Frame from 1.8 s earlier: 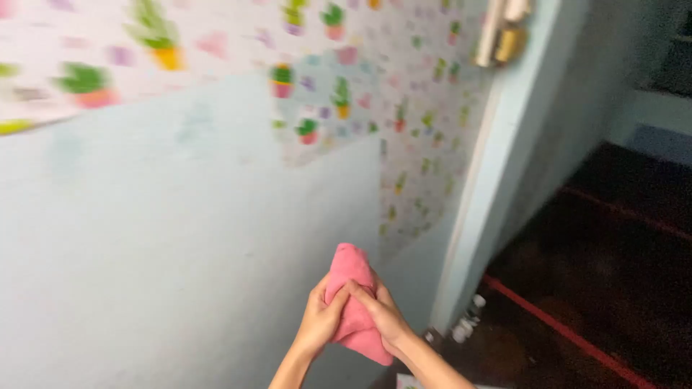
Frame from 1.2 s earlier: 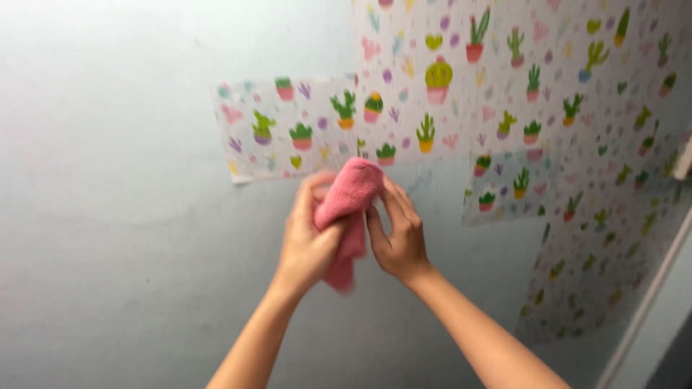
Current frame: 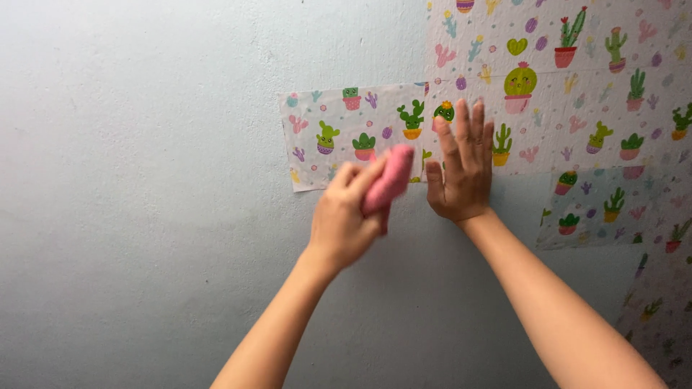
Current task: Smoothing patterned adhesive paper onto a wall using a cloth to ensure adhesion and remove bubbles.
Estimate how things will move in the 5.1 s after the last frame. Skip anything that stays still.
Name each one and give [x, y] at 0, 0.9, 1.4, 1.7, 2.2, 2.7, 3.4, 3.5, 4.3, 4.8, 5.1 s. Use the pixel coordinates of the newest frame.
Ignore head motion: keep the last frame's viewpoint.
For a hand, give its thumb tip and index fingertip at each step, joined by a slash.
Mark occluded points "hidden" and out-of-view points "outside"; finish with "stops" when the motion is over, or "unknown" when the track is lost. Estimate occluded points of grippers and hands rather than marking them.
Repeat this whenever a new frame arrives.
pink cloth: [385, 186] [363, 233] [363, 154] [337, 215] [325, 153] [305, 205] [341, 174] [390, 144] [312, 111] [345, 128] [305, 121]
left hand: [380, 208]/[386, 160] [374, 247]/[372, 222] [359, 164]/[370, 134] [338, 228]/[342, 200] [321, 163]/[324, 118] [302, 207]/[297, 181] [341, 179]/[351, 146] [398, 147]/[420, 116] [314, 131]/[296, 69] [349, 143]/[353, 92] [314, 130]/[284, 78]
right hand: [427, 160]/[438, 115] [384, 176]/[386, 137] [379, 176]/[379, 144] [378, 178]/[377, 142] [377, 176]/[376, 142] [378, 177]/[375, 141] [387, 180]/[391, 135] [391, 179]/[405, 141] [404, 170]/[415, 127] stops

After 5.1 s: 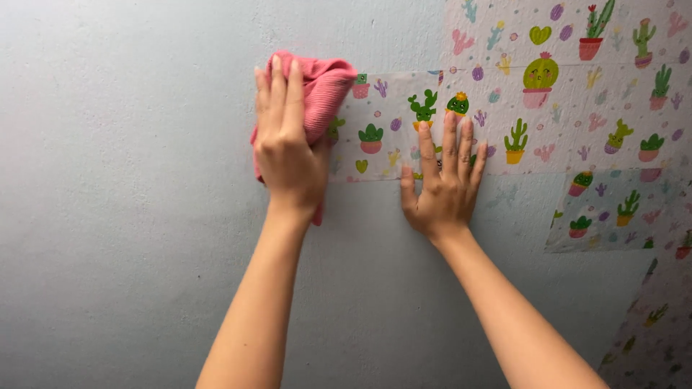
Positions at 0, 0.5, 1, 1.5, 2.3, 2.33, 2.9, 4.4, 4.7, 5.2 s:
pink cloth: [308, 113] [354, 121] [355, 108] [301, 197] [354, 171] [355, 185] [373, 111] [418, 104] [396, 95] [298, 118]
left hand: [317, 123]/[288, 67] [352, 121]/[356, 78] [349, 114]/[360, 67] [307, 201]/[309, 173] [361, 177]/[370, 142] [362, 184]/[373, 151] [372, 120]/[377, 67] [448, 120]/[458, 60] [405, 117]/[422, 61] [330, 127]/[297, 65]
right hand: [406, 165]/[423, 123] [402, 167]/[417, 125] [404, 169]/[426, 124] [404, 173]/[427, 126] [404, 172]/[425, 127] [405, 173]/[424, 127] [432, 172]/[453, 135] [396, 193]/[415, 144] stops

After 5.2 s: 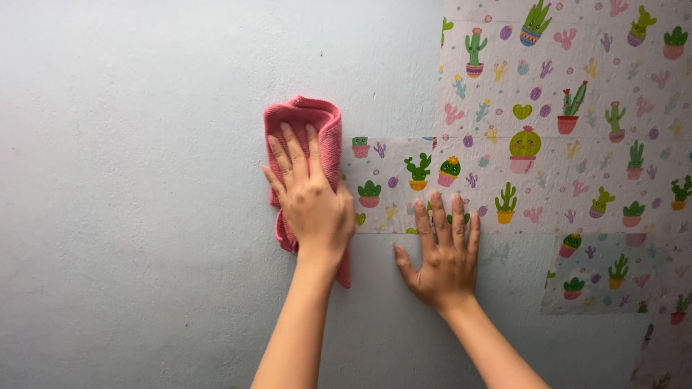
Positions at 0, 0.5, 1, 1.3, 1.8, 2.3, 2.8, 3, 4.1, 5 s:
pink cloth: [306, 173] [391, 156] [292, 186] [372, 180] [374, 265] [360, 341] [400, 358] [410, 343] [447, 247] [428, 299]
left hand: [335, 181]/[309, 127] [397, 168]/[397, 112] [292, 164]/[256, 130] [392, 200]/[395, 156] [398, 284]/[415, 263] [394, 333]/[382, 308] [388, 299]/[373, 310] [382, 305]/[367, 284] [326, 216]/[323, 171] [309, 207]/[309, 164]
right hand: [396, 247]/[416, 202] [399, 246]/[419, 202] [398, 246]/[418, 203] [397, 246]/[422, 201] [402, 277]/[414, 220] [411, 307]/[415, 309] [424, 257]/[403, 271] [424, 251]/[429, 266] [454, 182]/[437, 140] [431, 252]/[412, 219]

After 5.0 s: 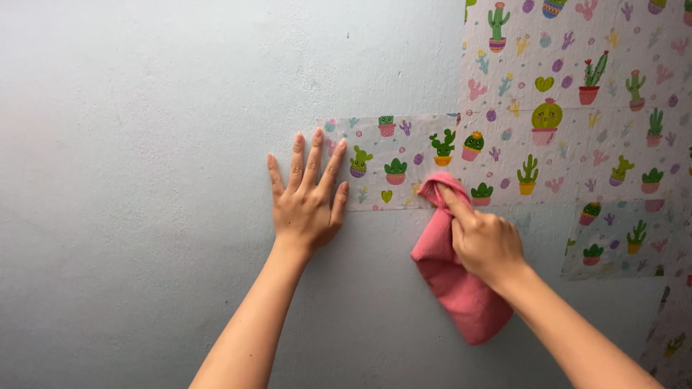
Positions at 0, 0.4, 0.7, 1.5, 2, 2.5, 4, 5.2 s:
pink cloth: [456, 265] [477, 214] [445, 285] [483, 272] [469, 279] [422, 260] [501, 193] [437, 222]
left hand: [346, 183]/[346, 143] [346, 184]/[341, 142] [347, 183]/[336, 139] [348, 184]/[338, 140] [328, 186]/[329, 147] [324, 188]/[326, 152] [323, 191]/[325, 153] [327, 190]/[319, 151]
right hand: [458, 222]/[439, 193] [487, 168]/[467, 131] [445, 243]/[426, 212] [487, 226]/[467, 193] [476, 241]/[458, 204] [425, 221]/[415, 176] [510, 133]/[487, 94] [437, 172]/[434, 129]

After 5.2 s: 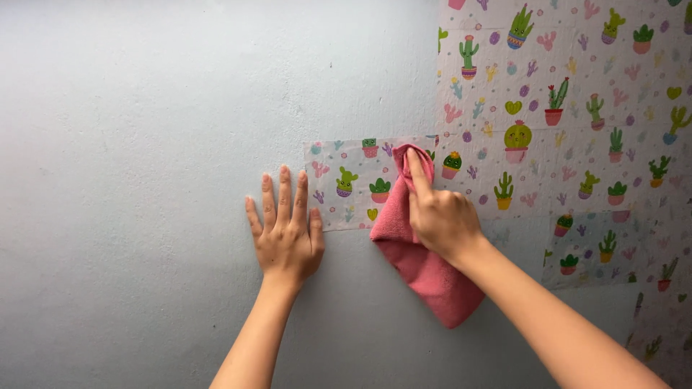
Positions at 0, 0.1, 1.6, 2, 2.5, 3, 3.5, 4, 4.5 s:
pink cloth: [419, 240] [414, 238] [361, 276] [362, 277] [350, 301] [363, 236] stops
left hand: [313, 211]/[305, 174] [314, 211]/[300, 173] [302, 239]/[295, 202] [293, 242]/[292, 207] [295, 243]/[293, 207] [302, 246]/[307, 213] stops
right hand: [417, 192]/[412, 151] [405, 185]/[413, 141] [347, 238]/[335, 204] [360, 233]/[335, 196] [327, 264]/[303, 228] [336, 180]/[334, 147] [341, 175]/[341, 139] [332, 183]/[325, 156] [342, 187]/[324, 152]

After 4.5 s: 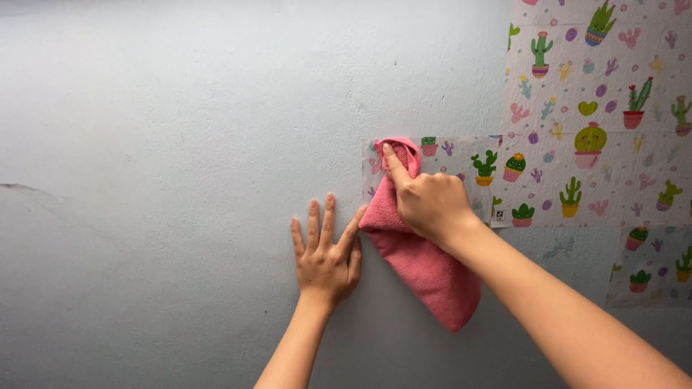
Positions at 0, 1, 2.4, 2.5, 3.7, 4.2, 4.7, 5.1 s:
pink cloth: [417, 236] [419, 228] [405, 220] [405, 236] [443, 229] [453, 228] [481, 223] [492, 223]
right hand: [402, 185]/[386, 150] [391, 167]/[377, 140] [392, 165]/[372, 129] [389, 180]/[364, 147] [440, 168]/[424, 132] [458, 171]/[441, 143] [482, 163]/[474, 138] [491, 160]/[485, 135]

